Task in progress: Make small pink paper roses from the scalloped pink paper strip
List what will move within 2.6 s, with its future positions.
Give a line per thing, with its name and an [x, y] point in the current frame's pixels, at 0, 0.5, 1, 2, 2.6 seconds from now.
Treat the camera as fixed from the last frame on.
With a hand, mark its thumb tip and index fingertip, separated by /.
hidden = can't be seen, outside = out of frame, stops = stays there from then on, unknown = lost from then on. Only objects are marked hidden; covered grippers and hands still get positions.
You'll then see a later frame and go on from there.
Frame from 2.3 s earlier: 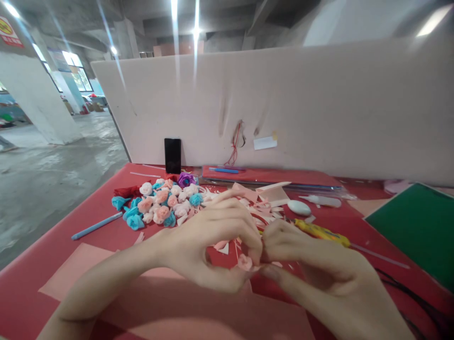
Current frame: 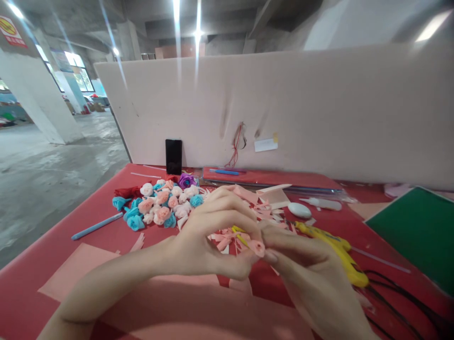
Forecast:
small pink paper rose: [257, 248] [280, 248] [291, 280] [285, 269] [277, 258]
left hand: [263, 248]/[257, 248] [268, 246]/[261, 239] [278, 263]/[273, 282] [269, 254]/[265, 278] [261, 243]/[252, 262]
right hand: [246, 250]/[253, 261] [268, 245]/[266, 259] [285, 278]/[269, 286] [275, 270]/[260, 277] [265, 259]/[264, 270]

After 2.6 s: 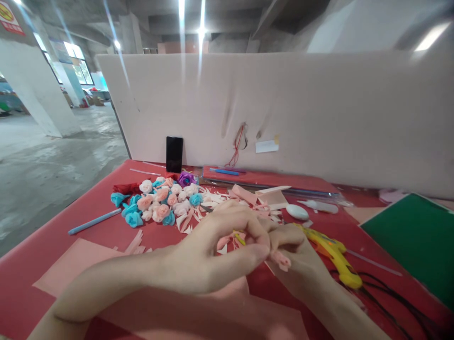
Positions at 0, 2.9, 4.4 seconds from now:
small pink paper rose: [281, 259] [206, 307] [262, 233]
pink paper petal: hidden [160, 248] [253, 207]
left hand: [265, 243]/[256, 261] [160, 244]/[159, 246] [265, 240]/[267, 241]
right hand: [268, 259]/[266, 270] [207, 304]/[212, 310] [253, 240]/[252, 242]

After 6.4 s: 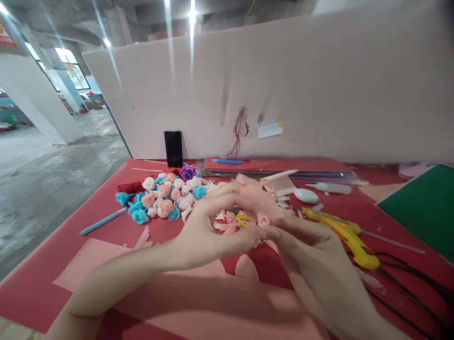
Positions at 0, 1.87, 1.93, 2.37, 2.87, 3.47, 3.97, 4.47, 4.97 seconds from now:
small pink paper rose: [263, 221] [258, 251] [258, 255] [259, 281] [270, 258] [268, 228] [277, 223] stops
pink paper petal: [260, 199] [274, 239] [276, 244] [282, 277] [269, 228] [256, 207] [259, 204] stops
left hand: [267, 227]/[262, 230] [265, 255]/[253, 261] [264, 260]/[253, 264] [258, 284]/[245, 284] [267, 262]/[252, 255] [269, 235]/[261, 242] [269, 229]/[257, 228] [268, 230]/[256, 227] [272, 233]/[258, 230]
right hand: [252, 227]/[253, 227] [247, 261]/[233, 272] [250, 266]/[234, 275] unknown

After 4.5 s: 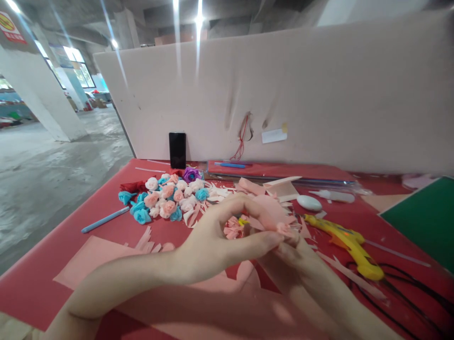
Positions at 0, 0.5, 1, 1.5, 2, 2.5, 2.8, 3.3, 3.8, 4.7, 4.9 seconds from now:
small pink paper rose: [286, 230] [286, 232] [287, 231] [285, 226] [284, 228] [283, 237] [285, 238] [286, 239] [287, 238] [290, 222] [295, 218]
left hand: [277, 236]/[265, 233] [281, 239]/[267, 235] [279, 238]/[268, 235] [278, 226]/[266, 232] [277, 231]/[263, 233] [287, 242]/[279, 246] [286, 244]/[275, 243] [293, 246]/[279, 248] [282, 241]/[280, 248] [262, 222]/[265, 238] [266, 223]/[257, 240]
right hand: [266, 238]/[254, 232] [268, 243]/[254, 234] [265, 240]/[255, 237] [265, 235]/[255, 234] [266, 242]/[262, 241] [267, 238]/[256, 230] [271, 242]/[259, 224] [264, 245]/[256, 234] [265, 245]/[259, 240] [271, 224]/[275, 226] [277, 223]/[280, 227]

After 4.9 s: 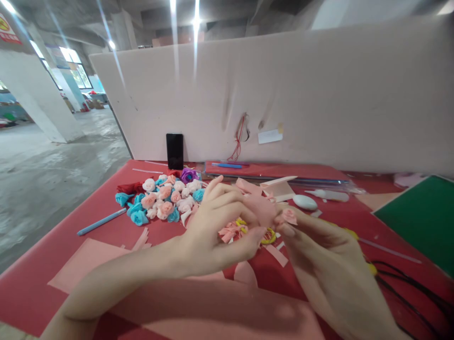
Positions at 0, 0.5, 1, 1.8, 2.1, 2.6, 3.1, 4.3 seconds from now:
small pink paper rose: [289, 217] [297, 220] [267, 216] [271, 221] [272, 220] [273, 222] [272, 228] [271, 232]
pink paper petal: [262, 210] [265, 211] [266, 208] [270, 214] [270, 214] [266, 219] [263, 233] [264, 233]
left hand: [261, 223]/[252, 239] [263, 218]/[252, 212] [260, 213]/[269, 218] [261, 221]/[270, 231] [257, 220]/[272, 232] [249, 221]/[264, 242] [266, 232]/[262, 245] [275, 234]/[271, 243]
right hand: [271, 223]/[274, 227] [273, 222]/[274, 222] [253, 221]/[257, 221] [258, 222]/[263, 210] [260, 222]/[261, 217] [257, 225]/[258, 239] [252, 229]/[243, 244] [259, 234]/[256, 234]

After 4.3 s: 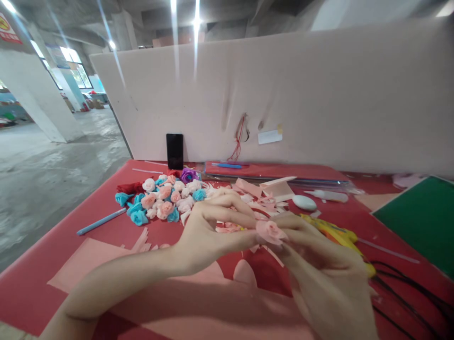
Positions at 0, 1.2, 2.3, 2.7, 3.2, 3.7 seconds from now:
small pink paper rose: [270, 231] [259, 237] [250, 238] [248, 244] [249, 249] [249, 235]
left hand: [274, 234]/[270, 243] [270, 241]/[258, 243] [252, 244]/[255, 243] [251, 250]/[249, 249] [243, 259]/[254, 260] [251, 244]/[250, 242]
right hand: [259, 233]/[255, 233] [260, 239]/[261, 254] [268, 246]/[266, 254] [274, 250]/[267, 261] [263, 249]/[263, 267] [269, 238]/[260, 253]

